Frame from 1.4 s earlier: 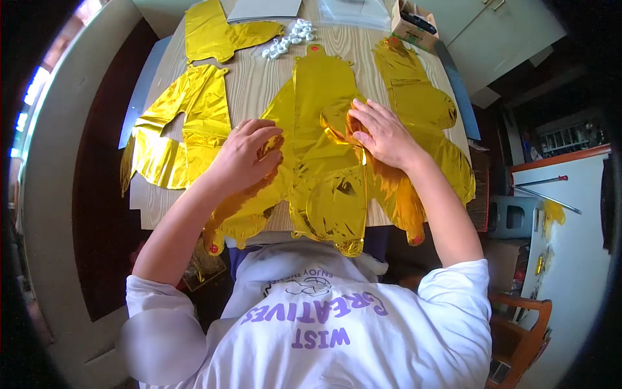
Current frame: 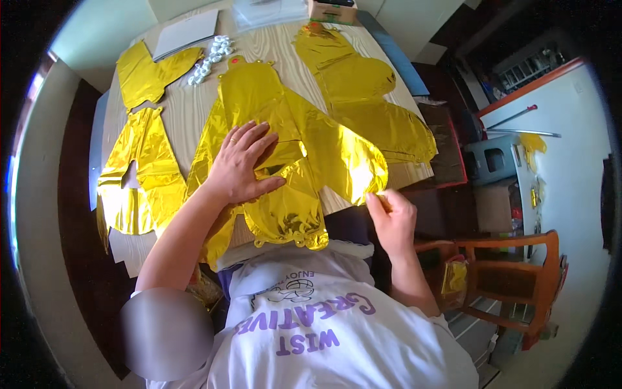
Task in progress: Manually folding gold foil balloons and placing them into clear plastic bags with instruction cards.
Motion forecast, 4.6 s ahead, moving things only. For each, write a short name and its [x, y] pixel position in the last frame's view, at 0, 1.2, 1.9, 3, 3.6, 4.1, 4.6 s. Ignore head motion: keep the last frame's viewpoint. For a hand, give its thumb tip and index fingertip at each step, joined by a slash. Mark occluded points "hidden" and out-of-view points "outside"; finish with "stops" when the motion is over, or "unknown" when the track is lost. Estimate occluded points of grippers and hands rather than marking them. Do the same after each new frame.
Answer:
gold foil letter balloon bundle: [272, 156] [265, 157] [264, 158] [251, 166] [260, 164] [261, 161] [260, 155]
left hand: [278, 180]/[273, 133] [248, 132]/[256, 113] [286, 122]/[291, 107] [219, 254]/[220, 241] [226, 192]/[225, 172] [237, 179]/[235, 153] [215, 128]/[209, 108]
right hand: [364, 196]/[372, 205] [296, 162]/[293, 131] [310, 202]/[305, 162] [294, 184]/[285, 162] [296, 163]/[286, 155] [262, 224]/[253, 207] [264, 228]/[250, 201]

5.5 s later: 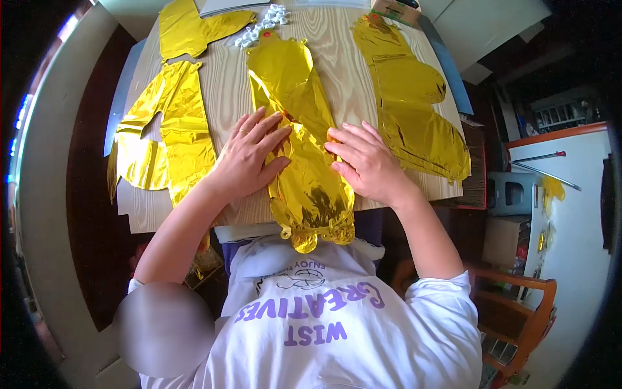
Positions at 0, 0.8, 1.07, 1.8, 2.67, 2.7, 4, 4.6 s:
gold foil letter balloon bundle: [299, 139] [296, 136] [297, 134] [301, 130] [311, 134] [311, 132] [311, 105] [310, 132]
FALL instruction card: [231, 4] [231, 4] [231, 4] [231, 4] [231, 4] [231, 4] outside [311, 9]
left hand: [282, 159]/[287, 125] [283, 162]/[288, 128] [283, 160]/[289, 127] [258, 87]/[256, 68] [303, 156]/[287, 110] [302, 154]/[285, 107] [318, 168]/[308, 122] [291, 142]/[272, 102]
right hand: [336, 165]/[331, 146] [298, 196]/[291, 179] [279, 216]/[273, 191] [278, 218]/[270, 189] [333, 166]/[334, 136] [331, 165]/[332, 135] [257, 7]/[260, 10] [336, 46]/[332, 46]

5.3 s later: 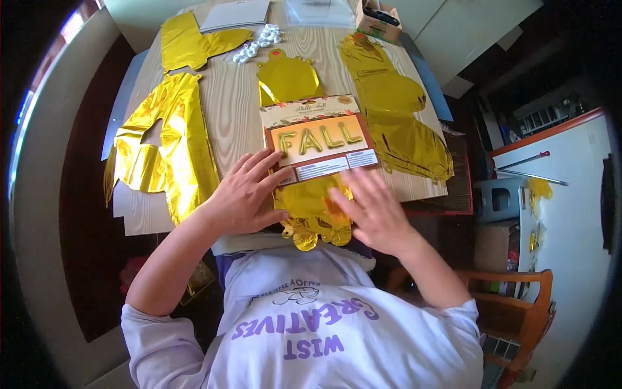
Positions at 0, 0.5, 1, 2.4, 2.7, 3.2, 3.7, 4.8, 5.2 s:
gold foil letter balloon bundle: [311, 190] [318, 196] [321, 199] [308, 162] [302, 168] [308, 165] [321, 132] [305, 147] [303, 152]
FALL instruction card: [319, 139] [318, 143] [318, 142] [311, 140] [302, 152] [325, 163] [325, 156] [306, 164] [303, 170]
left hand: [284, 212]/[290, 166] [273, 228]/[283, 176] [281, 220]/[290, 194] [283, 207]/[287, 179] [282, 223]/[299, 194] [284, 213]/[290, 191] [320, 229]/[322, 191] [304, 220]/[320, 190] [298, 223]/[313, 194]
right hand: [352, 219]/[338, 191] [356, 229]/[344, 215] [358, 226]/[348, 211] [343, 181]/[350, 142] [343, 185]/[346, 162] [338, 200]/[336, 188] [355, 170]/[346, 163] [354, 208]/[358, 191] [363, 206]/[360, 215]

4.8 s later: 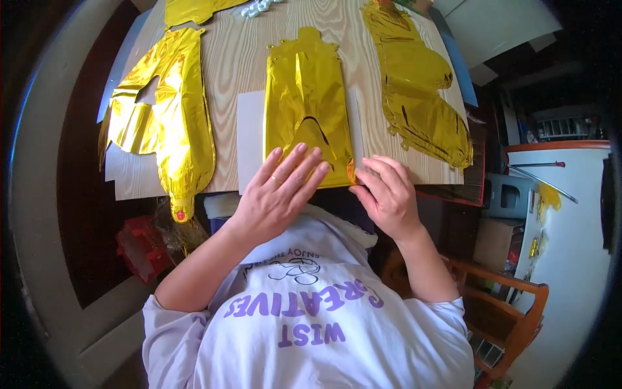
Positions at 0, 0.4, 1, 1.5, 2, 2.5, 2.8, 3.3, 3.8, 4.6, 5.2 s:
gold foil letter balloon bundle: [307, 115] [304, 119] [307, 136] [304, 133] [301, 132] [305, 135] [318, 117] [315, 136] [315, 135] [318, 131] [326, 102]
FALL instruction card: [299, 139] [297, 145] [299, 158] [310, 154] [307, 154] [313, 154] [327, 140] [321, 158] [318, 158] [321, 156] [327, 129]
left hand: [297, 195]/[318, 165] [290, 197]/[310, 168] [251, 199]/[254, 196] [264, 193]/[266, 191] [263, 194]/[265, 195] [266, 197]/[272, 200] [265, 181]/[276, 191] [264, 204]/[277, 206] [272, 196]/[278, 205] [275, 201]/[277, 200] [271, 179]/[273, 176]
right hand: [354, 189]/[361, 171] [364, 189]/[360, 197] [362, 193]/[356, 203] [368, 195]/[366, 194] [363, 193]/[360, 194] [357, 194]/[355, 190] [372, 186]/[371, 183] [368, 196]/[367, 189] [364, 195]/[362, 191] [362, 198]/[362, 195] [374, 179]/[368, 171]

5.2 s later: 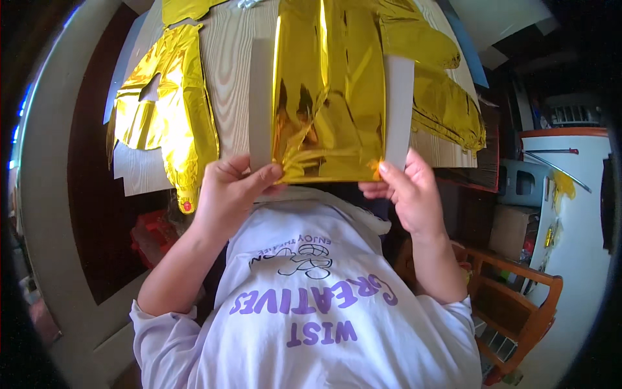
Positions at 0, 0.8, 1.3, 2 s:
gold foil letter balloon bundle: [328, 86] [319, 97] [325, 104] [325, 108]
FALL instruction card: [330, 113] [328, 115] [327, 125] [327, 129]
left hand: [275, 166]/[278, 163] [290, 182]/[296, 165] [287, 184]/[295, 170] [309, 189]/[324, 166]
right hand: [382, 163]/[376, 154] [374, 151]/[373, 146] [375, 163]/[377, 161] [372, 169]/[372, 163]

